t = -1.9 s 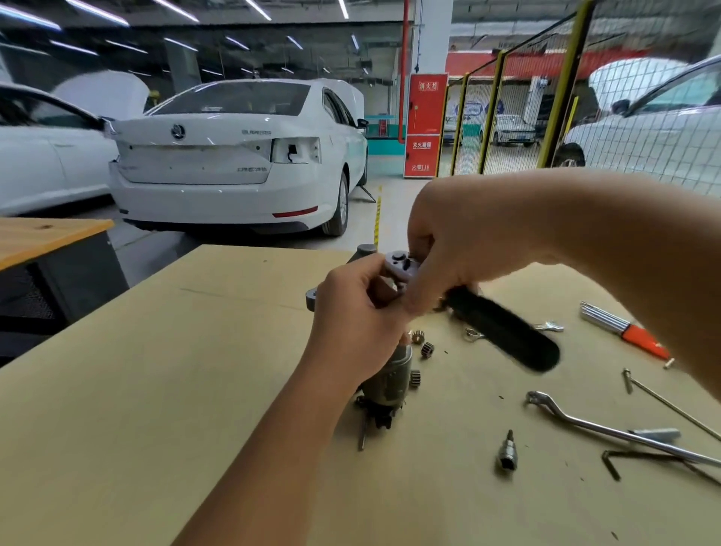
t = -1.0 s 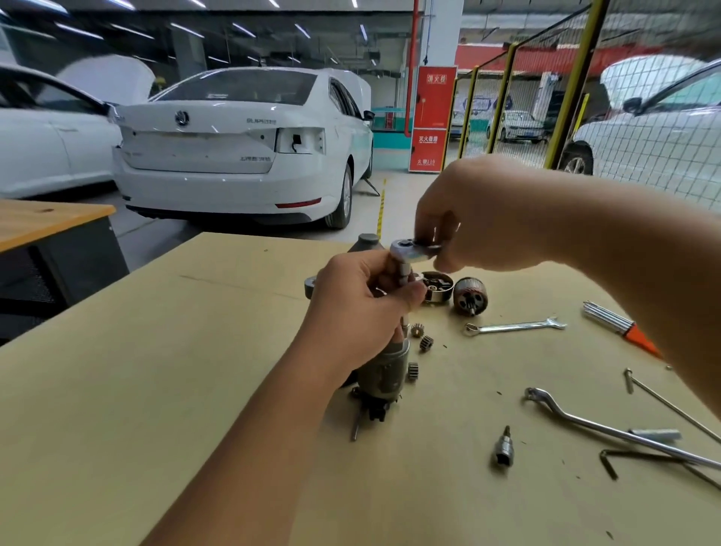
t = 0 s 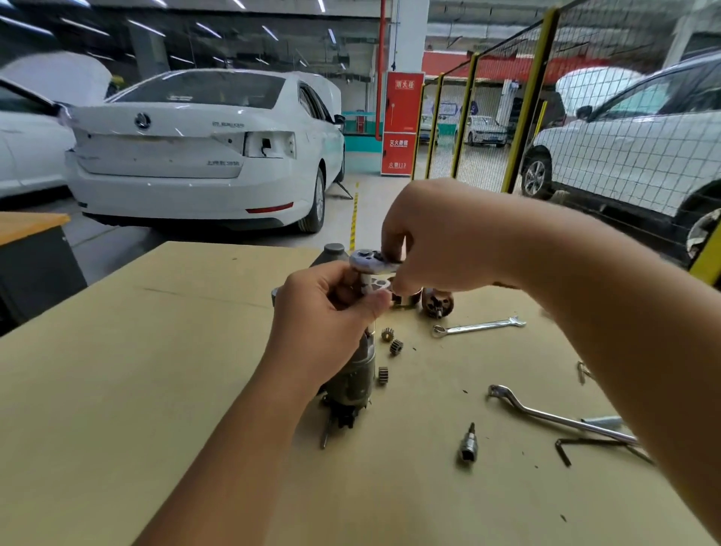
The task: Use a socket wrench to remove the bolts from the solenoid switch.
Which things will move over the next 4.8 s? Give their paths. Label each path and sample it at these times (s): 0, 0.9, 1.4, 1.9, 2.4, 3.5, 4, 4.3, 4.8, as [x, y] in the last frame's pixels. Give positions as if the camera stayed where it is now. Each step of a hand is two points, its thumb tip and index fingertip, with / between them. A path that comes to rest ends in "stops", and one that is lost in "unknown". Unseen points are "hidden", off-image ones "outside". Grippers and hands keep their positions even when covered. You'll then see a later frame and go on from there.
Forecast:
ratchet wrench with green handle: [385, 265] [370, 232] [428, 287] [445, 264] [453, 278] [443, 277] [439, 282] [440, 292] [435, 289]
slim metal socket bit: [367, 285] [360, 286] [359, 289] [358, 292] [364, 293] [357, 311] [360, 320] [348, 316] [344, 308]
starter motor with solenoid switch: [354, 360] [354, 360] [354, 360] [354, 360] [354, 360] [354, 360] [318, 345] [312, 345] [315, 374]
left hand: [389, 292]/[378, 296] [367, 283]/[372, 298] [364, 296]/[365, 300] [374, 301]/[369, 311] [367, 303]/[367, 295] [306, 288]/[304, 261] [324, 342]/[313, 255] [306, 328]/[305, 276] [352, 299]/[350, 288]
right hand: [387, 280]/[385, 263] [376, 280]/[374, 295] [343, 258]/[322, 261] [364, 234]/[330, 255] [367, 248]/[342, 252] [359, 258]/[331, 284] [360, 266]/[330, 293] [364, 251]/[331, 269] [362, 239]/[330, 250]

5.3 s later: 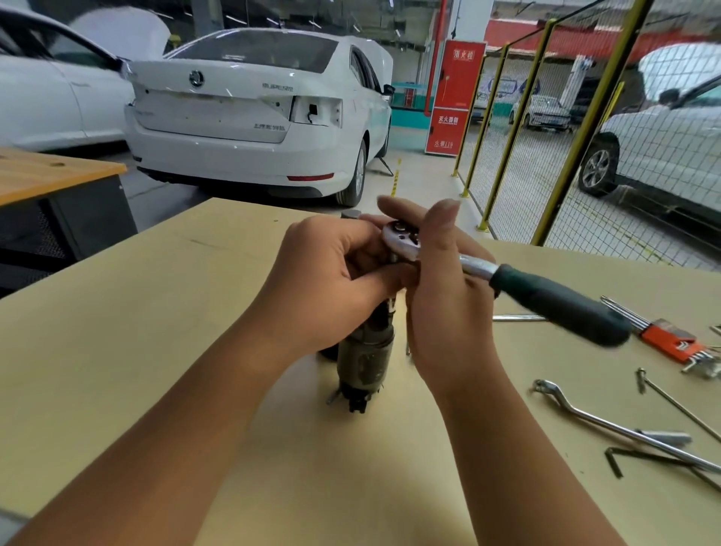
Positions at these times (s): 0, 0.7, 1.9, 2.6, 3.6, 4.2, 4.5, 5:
ratchet wrench with green handle: [497, 276] [496, 259] [493, 247] [488, 244] [489, 247] [480, 240] [490, 249] [462, 284]
slim metal socket bit: [393, 261] [391, 261] [385, 266] [382, 262] [387, 276] [382, 276] [379, 279] hidden
starter motor with solenoid switch: [366, 334] [366, 334] [366, 334] [366, 334] [366, 334] [346, 315] [355, 341] [355, 341]
left hand: [411, 274]/[413, 263] [396, 277]/[400, 271] [392, 285]/[400, 271] [400, 280]/[406, 271] [336, 229]/[325, 186] [355, 281]/[349, 246] [357, 251]/[355, 221] [388, 278]/[404, 253]
right hand: [456, 187]/[387, 204] [402, 202]/[373, 216] [408, 207]/[373, 209] [394, 231]/[383, 206] [412, 231]/[401, 213] [397, 234]/[396, 220] [390, 239]/[392, 220] [382, 251]/[376, 219]

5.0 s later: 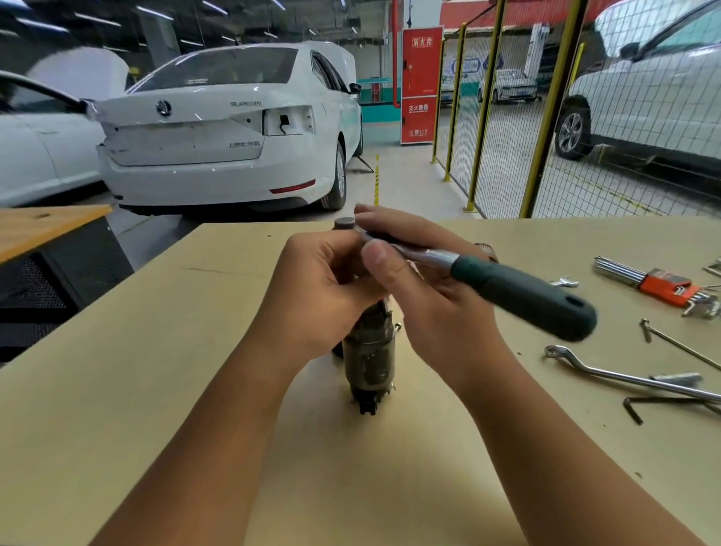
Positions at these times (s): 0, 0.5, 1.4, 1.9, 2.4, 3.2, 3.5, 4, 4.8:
ratchet wrench with green handle: [462, 267] [453, 259] [474, 248] [463, 254] [480, 230] [442, 259] [425, 293] [485, 244] [477, 263]
slim metal socket bit: hidden hidden hidden hidden [380, 263] hidden hidden [384, 265] [383, 277]
left hand: [390, 273]/[401, 247] [394, 271]/[401, 246] [397, 271]/[406, 255] [390, 272]/[391, 264] [389, 270]/[389, 282] [378, 278]/[382, 295] [372, 278]/[378, 305] [388, 284]/[387, 282] [400, 278]/[400, 276]
right hand: [382, 249]/[371, 219] [378, 247]/[369, 220] [382, 241]/[381, 211] [370, 243]/[371, 217] [389, 214]/[375, 217] [358, 241]/[361, 224] [357, 249]/[358, 231] [388, 230]/[373, 212] [383, 237]/[369, 221]

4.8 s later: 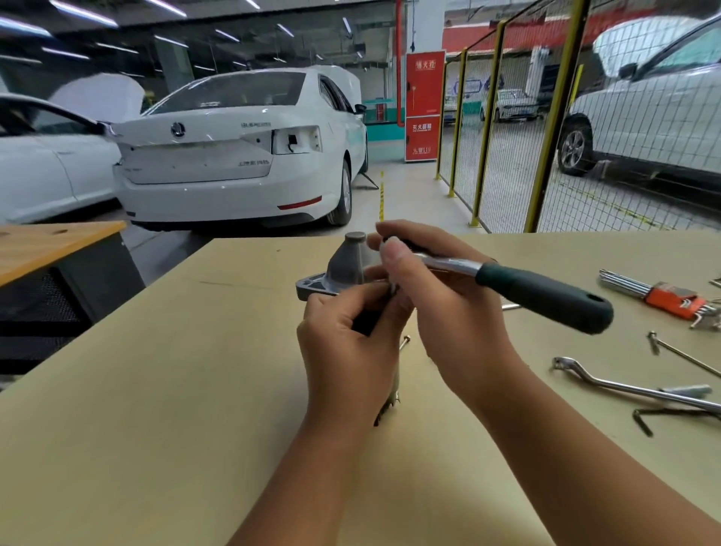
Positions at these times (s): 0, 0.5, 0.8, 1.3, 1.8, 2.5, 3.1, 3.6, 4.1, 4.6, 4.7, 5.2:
ratchet wrench with green handle: [484, 274] [490, 254] [481, 270] [486, 252] [447, 303] [430, 307] [506, 266] [496, 282] [470, 327] [473, 326] [462, 328] [468, 326]
slim metal socket bit: [394, 287] [395, 277] [393, 277] [391, 277] hidden hidden [401, 289] [453, 368] hidden hidden hidden [439, 388]
starter motor with solenoid switch: [349, 279] [349, 279] [349, 279] [349, 279] [349, 279] [349, 279] [367, 322] stops
left hand: [410, 288]/[410, 287] [393, 291]/[408, 296] [401, 291]/[406, 287] [397, 291]/[407, 275] [385, 287]/[398, 304] [383, 288]/[387, 324] [421, 352]/[369, 304] [408, 349]/[367, 301] [413, 348]/[364, 302] stops
right hand: [394, 249]/[380, 234] [410, 220]/[379, 228] [397, 229]/[377, 241] [399, 216]/[368, 234] [372, 235]/[356, 249] [364, 246]/[353, 243] [445, 205]/[398, 228] [390, 302]/[401, 313] [390, 306]/[394, 322] [385, 307]/[390, 318] [383, 312]/[386, 321] [394, 303]/[388, 320]

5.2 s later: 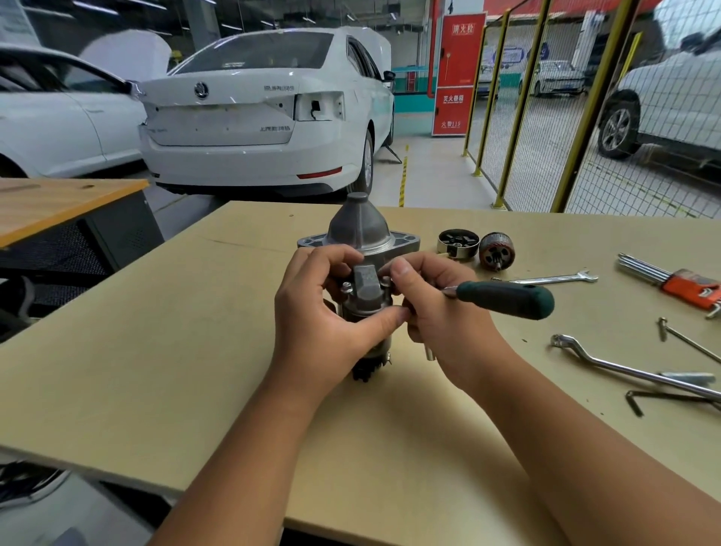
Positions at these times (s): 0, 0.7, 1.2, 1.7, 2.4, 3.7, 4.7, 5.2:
ratchet wrench with green handle: [464, 293] [466, 294] [467, 291] [460, 293] [452, 302] stops
slim metal socket bit: [429, 350] [427, 358] [425, 360] [426, 361] [431, 361] stops
left hand: [405, 310]/[360, 261] [402, 308]/[362, 261] [400, 310]/[362, 265] [399, 310]/[362, 268] [397, 308]/[363, 265] [401, 311]/[366, 268] [399, 308]/[365, 267] [390, 301]/[369, 269]
right hand: [392, 266]/[385, 281] [391, 270]/[385, 282] [397, 266]/[384, 281] [392, 268]/[391, 282] [383, 278]/[388, 294] [393, 269]/[390, 298] stops

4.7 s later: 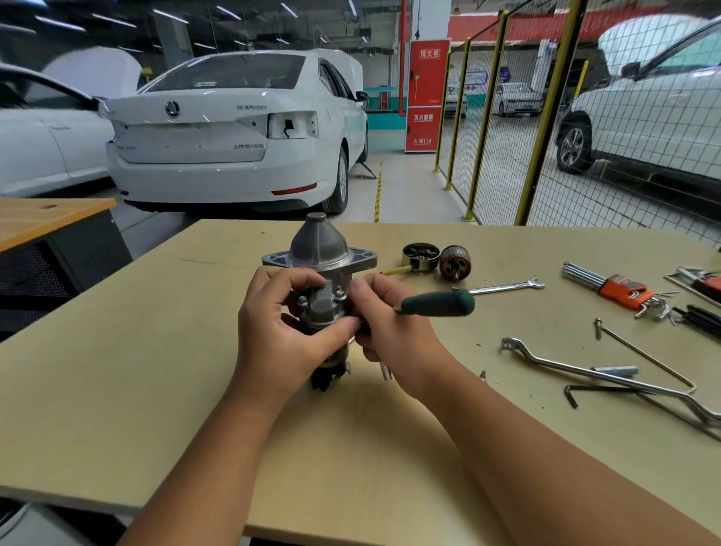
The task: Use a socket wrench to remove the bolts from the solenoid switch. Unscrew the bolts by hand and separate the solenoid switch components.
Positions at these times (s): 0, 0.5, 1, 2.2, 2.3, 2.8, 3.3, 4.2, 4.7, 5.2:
ratchet wrench with green handle: [410, 306] [406, 306] [497, 277] [472, 247] [476, 248] [469, 250] [446, 256] [438, 303] [434, 331] hidden
slim metal socket bit: [385, 370] [388, 369] [411, 315] [431, 311] [435, 312] [417, 309] [411, 322] [323, 249] [337, 249] [338, 260]
left hand: [355, 319]/[323, 282] [347, 312]/[327, 283] [386, 322]/[380, 316] [446, 324]/[444, 358] [447, 324]/[453, 350] [420, 325]/[431, 345] [411, 335]/[427, 345] [331, 263]/[329, 251] [343, 266]/[343, 251] [348, 269]/[343, 260]
right hand: [349, 284]/[346, 307] [347, 282]/[346, 308] [481, 222]/[423, 257] [415, 241]/[429, 272] [419, 240]/[435, 272] [413, 241]/[426, 277] [392, 279]/[401, 271] [419, 335]/[447, 330] [352, 218]/[353, 234] [335, 236]/[335, 240]

